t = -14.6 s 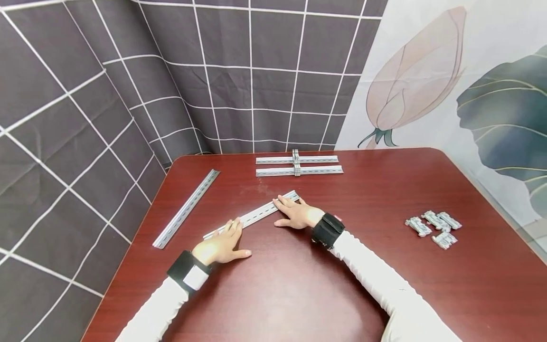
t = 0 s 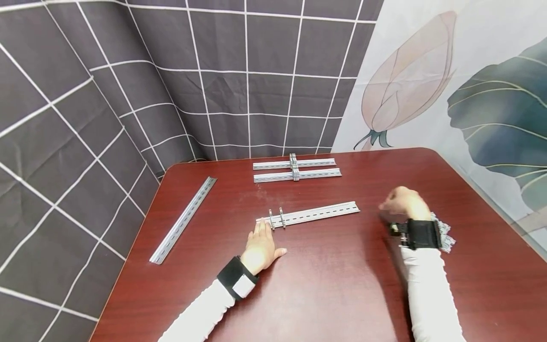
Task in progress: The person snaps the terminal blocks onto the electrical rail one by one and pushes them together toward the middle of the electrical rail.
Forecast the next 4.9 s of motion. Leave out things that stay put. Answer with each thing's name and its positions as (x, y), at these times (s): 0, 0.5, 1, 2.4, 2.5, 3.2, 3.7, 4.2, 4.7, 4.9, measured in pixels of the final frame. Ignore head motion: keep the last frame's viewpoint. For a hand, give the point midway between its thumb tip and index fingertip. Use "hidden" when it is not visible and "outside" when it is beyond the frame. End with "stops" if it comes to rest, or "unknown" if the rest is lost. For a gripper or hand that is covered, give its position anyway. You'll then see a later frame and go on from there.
gray terminal block: (413, 225) (411, 223) (402, 220) (339, 208) stops
right hand: (386, 210) (420, 229) (412, 225) (347, 203) (346, 203) (345, 205) stops

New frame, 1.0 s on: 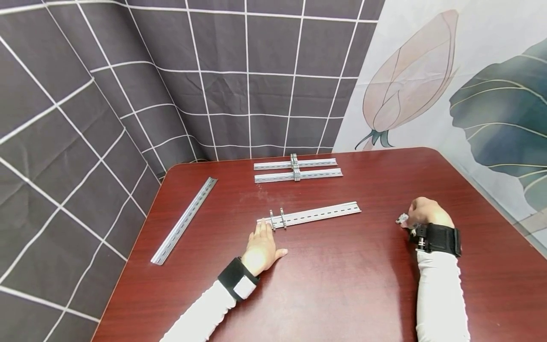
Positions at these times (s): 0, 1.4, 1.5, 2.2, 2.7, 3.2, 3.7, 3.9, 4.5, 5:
gray terminal block: (403, 220) (340, 208) (339, 209) (338, 211) (339, 208) (338, 208) stops
right hand: (413, 225) (348, 203) (347, 204) (346, 206) (345, 209) (348, 208) (347, 209) (347, 209) (344, 211) (342, 213)

